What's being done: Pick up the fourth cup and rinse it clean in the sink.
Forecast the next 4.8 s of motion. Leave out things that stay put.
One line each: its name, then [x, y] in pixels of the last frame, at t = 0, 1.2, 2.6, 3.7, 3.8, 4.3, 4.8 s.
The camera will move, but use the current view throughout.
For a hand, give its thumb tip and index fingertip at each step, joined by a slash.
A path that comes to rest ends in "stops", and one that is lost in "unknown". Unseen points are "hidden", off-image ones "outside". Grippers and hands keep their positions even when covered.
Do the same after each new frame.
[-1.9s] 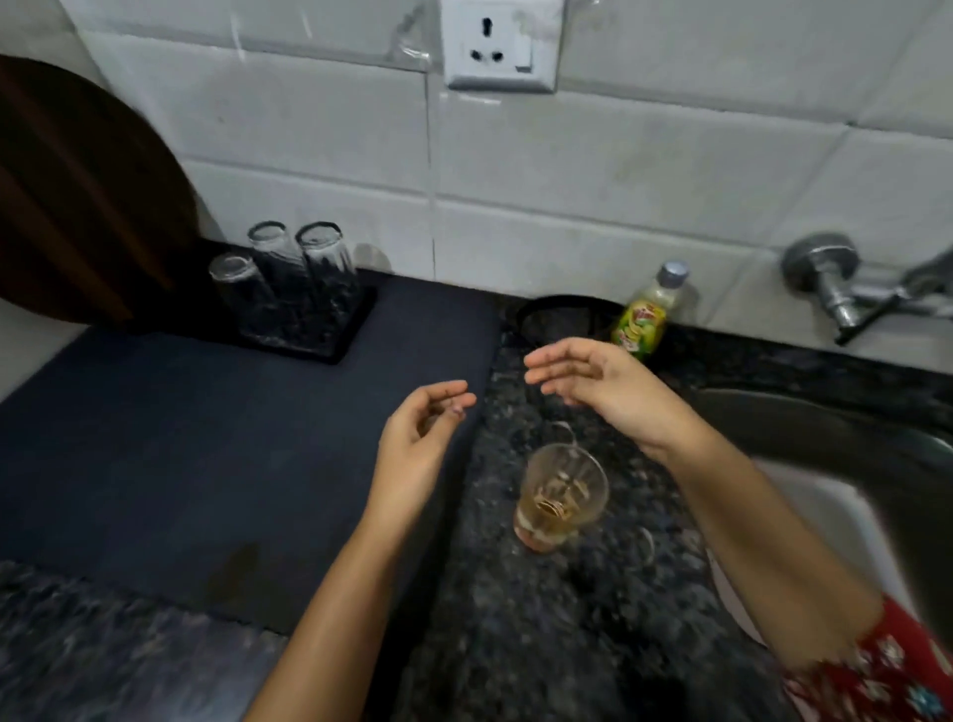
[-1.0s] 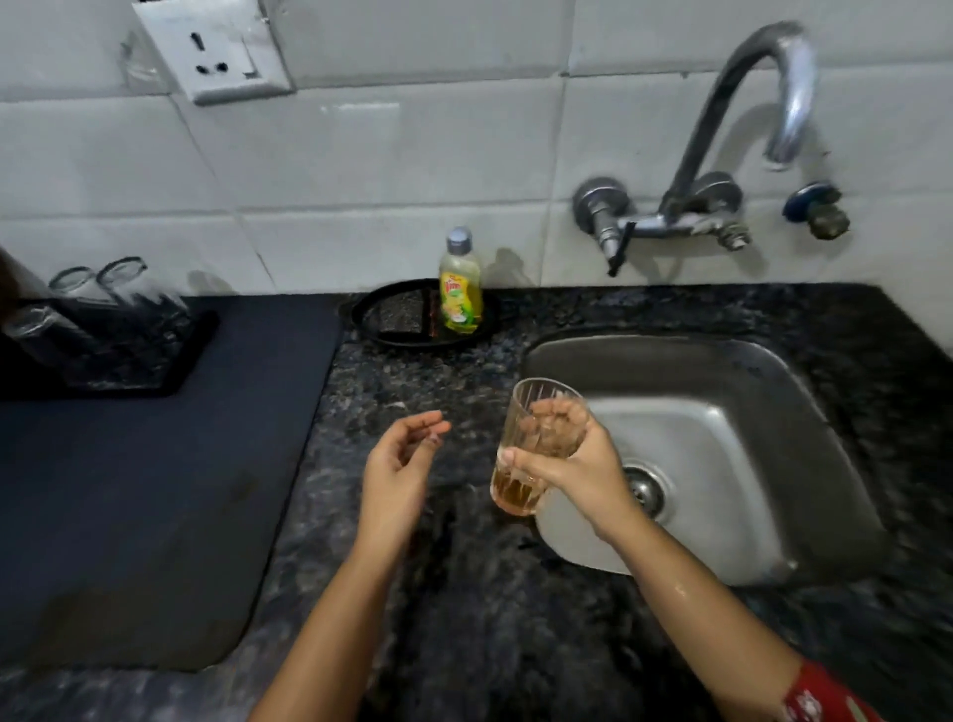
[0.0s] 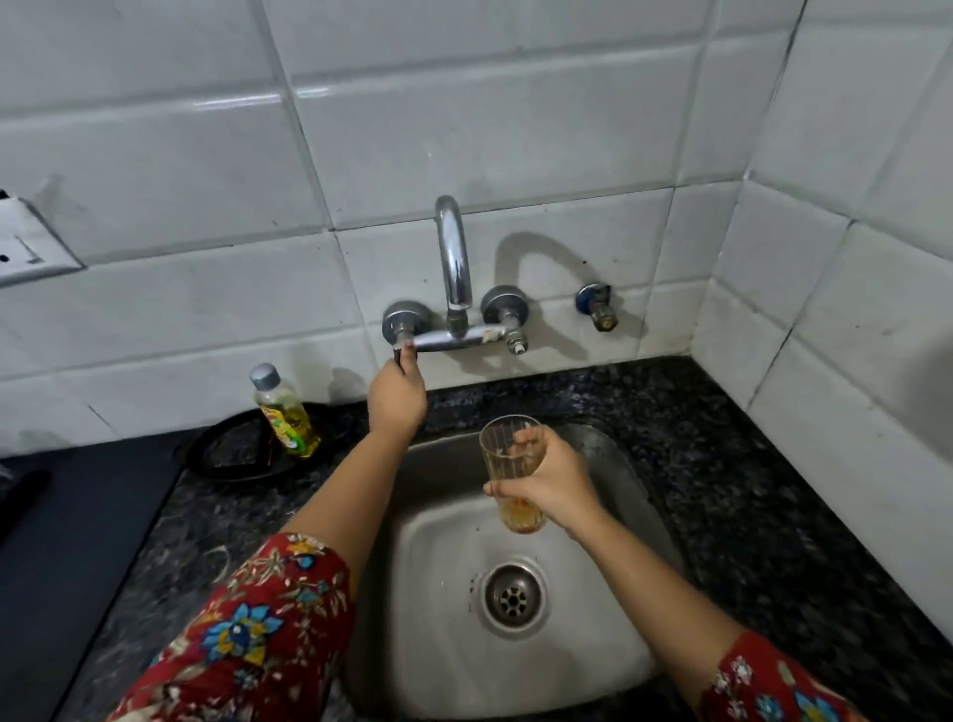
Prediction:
clear ribbed drinking glass: [515, 473] [467, 504] [474, 495] [472, 504] [471, 506] [422, 539] [450, 516]
left hand: [403, 340]/[417, 378] [475, 539]/[485, 483] [502, 526]/[501, 493] [488, 538]/[489, 484] [482, 547]/[483, 492] [424, 537]/[442, 509] [465, 567]/[475, 504]
right hand: [480, 491]/[514, 446] [503, 518]/[474, 513] [496, 519]/[487, 516] [494, 519]/[481, 518] [488, 536]/[462, 553] [518, 561]/[493, 550] [499, 545]/[462, 532]

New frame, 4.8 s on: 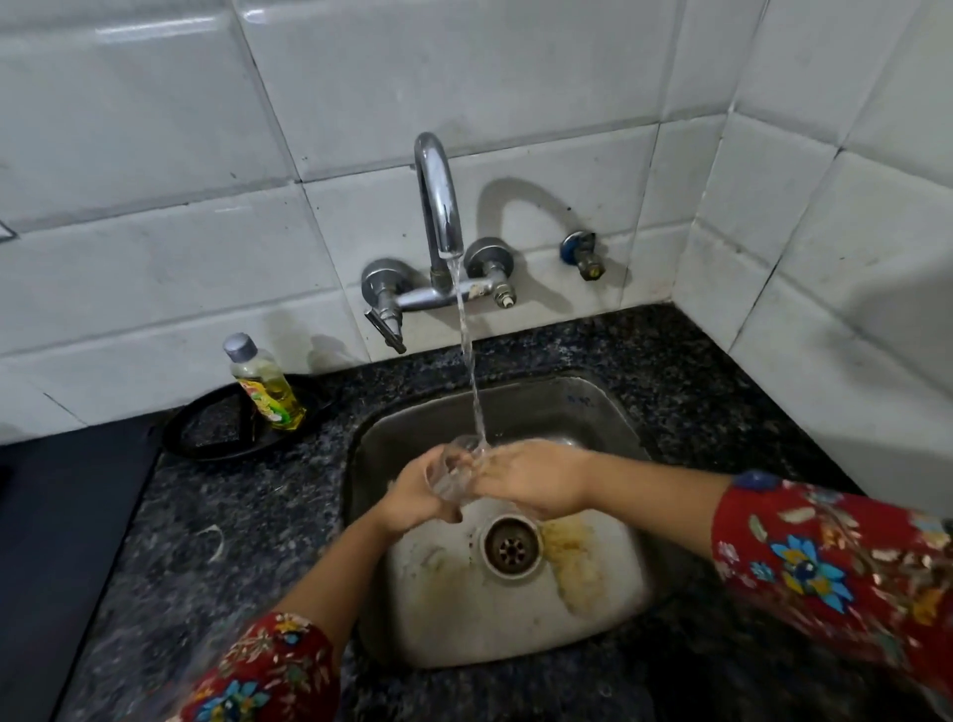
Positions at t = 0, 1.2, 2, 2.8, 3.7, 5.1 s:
clear ribbed drinking glass: [450, 473] [465, 470] [430, 496] [472, 456] [466, 460] [472, 432]
left hand: [468, 521]/[473, 460] [492, 499]/[491, 441] [435, 515]/[451, 474] [494, 479]/[498, 452] [499, 451]/[491, 426] [506, 457]/[483, 402]
right hand: [501, 497]/[463, 488] [501, 470]/[495, 476] [479, 512]/[456, 509] [473, 420]/[483, 434] [457, 398]/[471, 416] [463, 397]/[470, 421]

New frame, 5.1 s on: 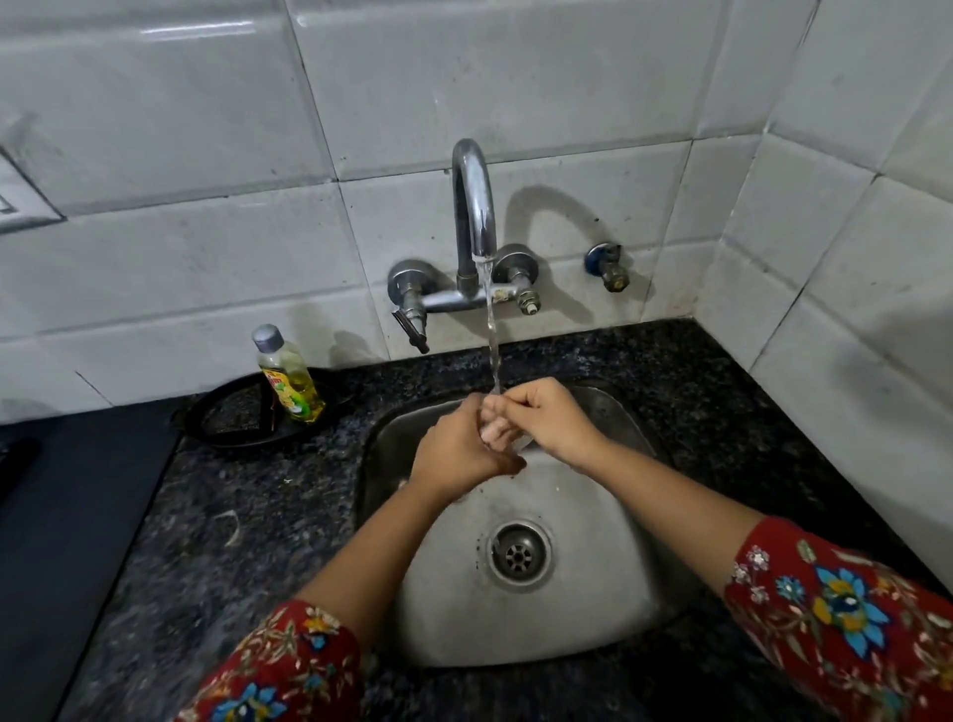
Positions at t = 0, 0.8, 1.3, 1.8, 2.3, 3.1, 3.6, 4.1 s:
clear ribbed drinking glass: [491, 435] [491, 469] [494, 478] [511, 480] [464, 444] [475, 456] [508, 481] [514, 469]
left hand: [524, 461]/[504, 406] [460, 445]/[509, 446] [495, 433]/[499, 453] [509, 432]/[513, 438] [450, 413]/[478, 425] [446, 432]/[485, 445] [517, 435]/[514, 430] [528, 435]/[514, 414]
right hand: [485, 400]/[490, 424] [494, 442]/[482, 445] [510, 482]/[500, 451] [491, 516]/[496, 489] [476, 470]/[486, 433] [475, 485]/[489, 468] [497, 531]/[494, 495] [485, 489]/[491, 442]

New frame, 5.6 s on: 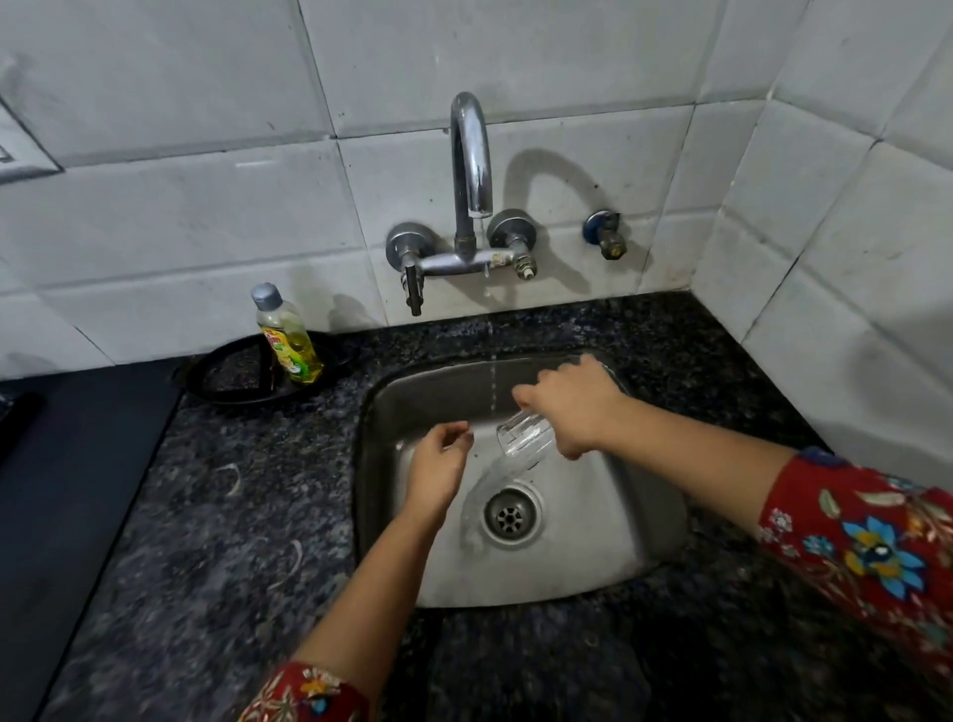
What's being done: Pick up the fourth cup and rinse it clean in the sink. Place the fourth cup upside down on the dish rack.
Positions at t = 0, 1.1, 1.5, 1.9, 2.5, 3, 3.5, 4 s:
clear ribbed drinking glass: [533, 433] [524, 406] [492, 403] [281, 385] outside outside outside outside
left hand: [468, 429]/[469, 422] [529, 452]/[485, 389] [495, 469]/[459, 398] [192, 422]/[193, 401] outside outside outside outside
right hand: [568, 440]/[526, 399] [554, 413]/[529, 387] [460, 428]/[491, 371] [266, 358]/[283, 364] outside outside outside outside

